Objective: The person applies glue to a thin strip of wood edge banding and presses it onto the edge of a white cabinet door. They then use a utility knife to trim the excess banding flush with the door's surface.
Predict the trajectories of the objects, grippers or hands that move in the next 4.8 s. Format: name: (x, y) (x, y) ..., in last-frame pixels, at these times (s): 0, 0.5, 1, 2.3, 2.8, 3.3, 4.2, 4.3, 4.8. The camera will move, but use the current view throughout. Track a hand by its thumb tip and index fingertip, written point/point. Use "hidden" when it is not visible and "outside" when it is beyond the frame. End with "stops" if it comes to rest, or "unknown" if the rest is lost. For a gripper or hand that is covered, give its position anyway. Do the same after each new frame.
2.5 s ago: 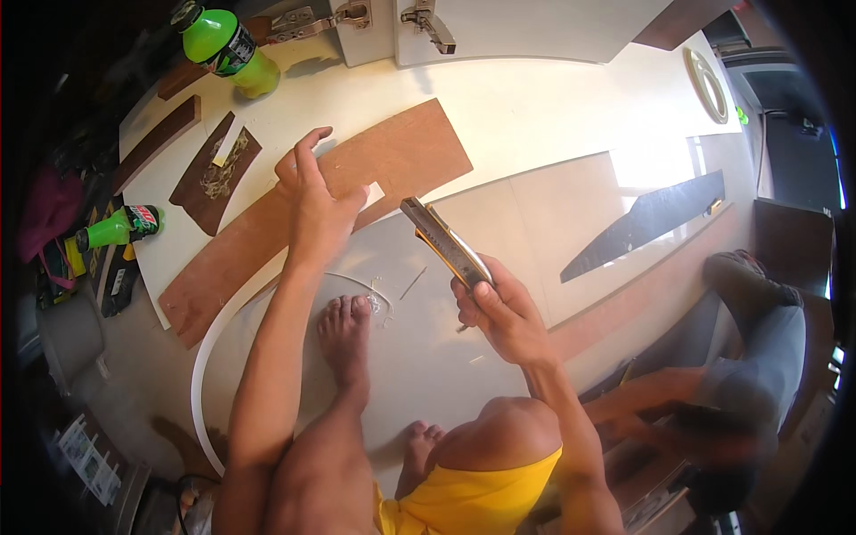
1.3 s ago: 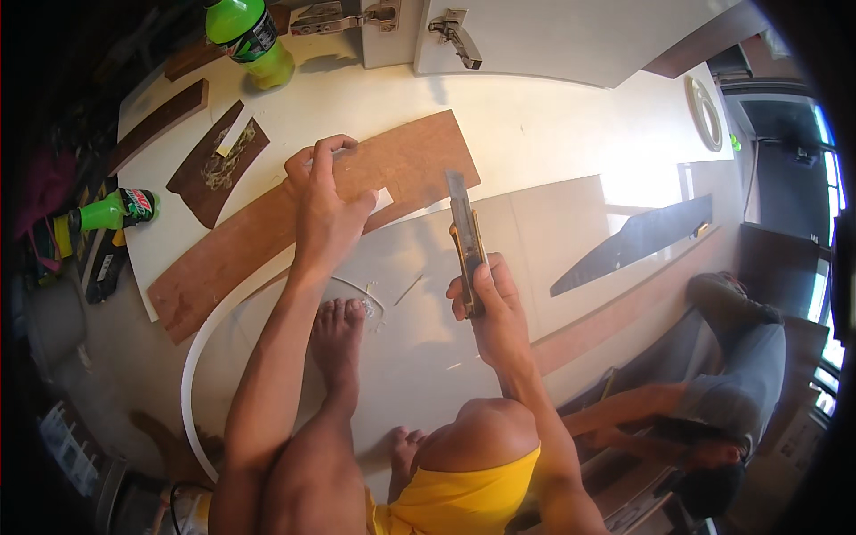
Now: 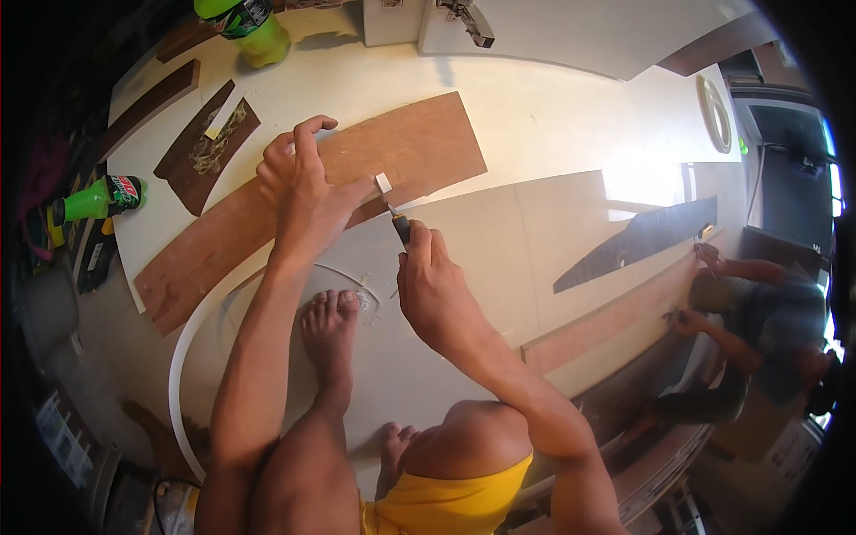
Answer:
utility knife: (403, 230) (396, 229) (391, 228) (390, 224) (384, 224) (384, 221) (397, 220) (399, 222) (401, 227)
long white edge banding strip: (207, 305) (213, 301) (216, 296) (227, 288) (242, 278) (246, 276) (198, 320) stops
left hand: (362, 182)/(328, 126) (361, 182)/(325, 128) (361, 183)/(325, 127) (359, 195)/(364, 182) (355, 189)/(358, 178) (351, 188)/(357, 178) (371, 194)/(369, 188) stops

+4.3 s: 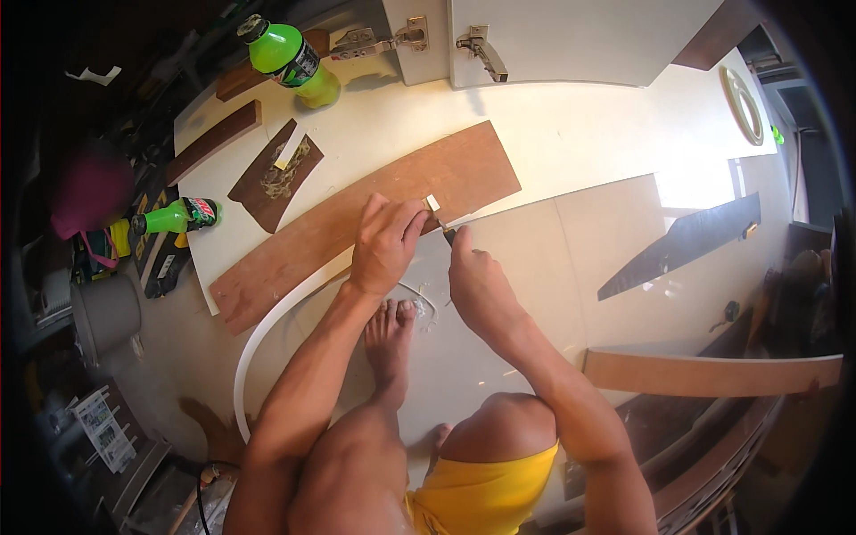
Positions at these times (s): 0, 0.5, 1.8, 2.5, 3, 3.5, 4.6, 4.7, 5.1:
long white edge banding strip: (273, 317) (272, 318) (276, 322) (274, 323) (263, 340) (268, 336) (279, 327) (278, 328) (269, 333)
left hand: (424, 213)/(422, 209) (423, 213)/(421, 208) (420, 212)/(419, 183) (418, 213)/(409, 202) (416, 209)/(403, 180) (416, 213)/(412, 192) (417, 210)/(417, 203) (416, 210)/(416, 204) (416, 209)/(414, 209)
right hand: (462, 272)/(464, 249) (466, 276)/(468, 257) (469, 263)/(469, 240) (473, 265)/(473, 246) (474, 268)/(474, 253) (468, 259)/(467, 235) (462, 253)/(463, 238) (462, 253)/(464, 238) (466, 259)/(466, 240)

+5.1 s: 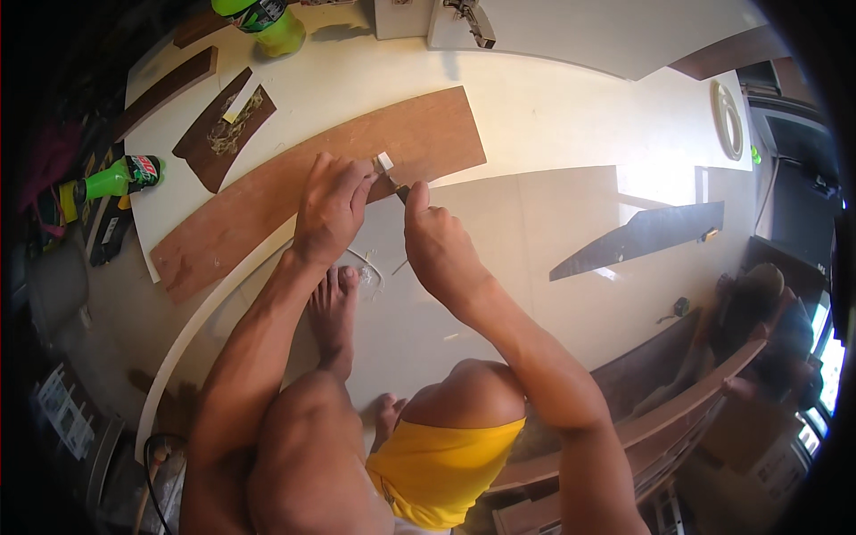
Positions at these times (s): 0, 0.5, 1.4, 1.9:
utility knife: (404, 195) (415, 217) (399, 194) (393, 193)
long white edge banding strip: (209, 306) (208, 315) (213, 308) (231, 294)
right hand: (420, 229)/(421, 210) (430, 245)/(433, 230) (414, 232)/(420, 207) (406, 236)/(416, 212)

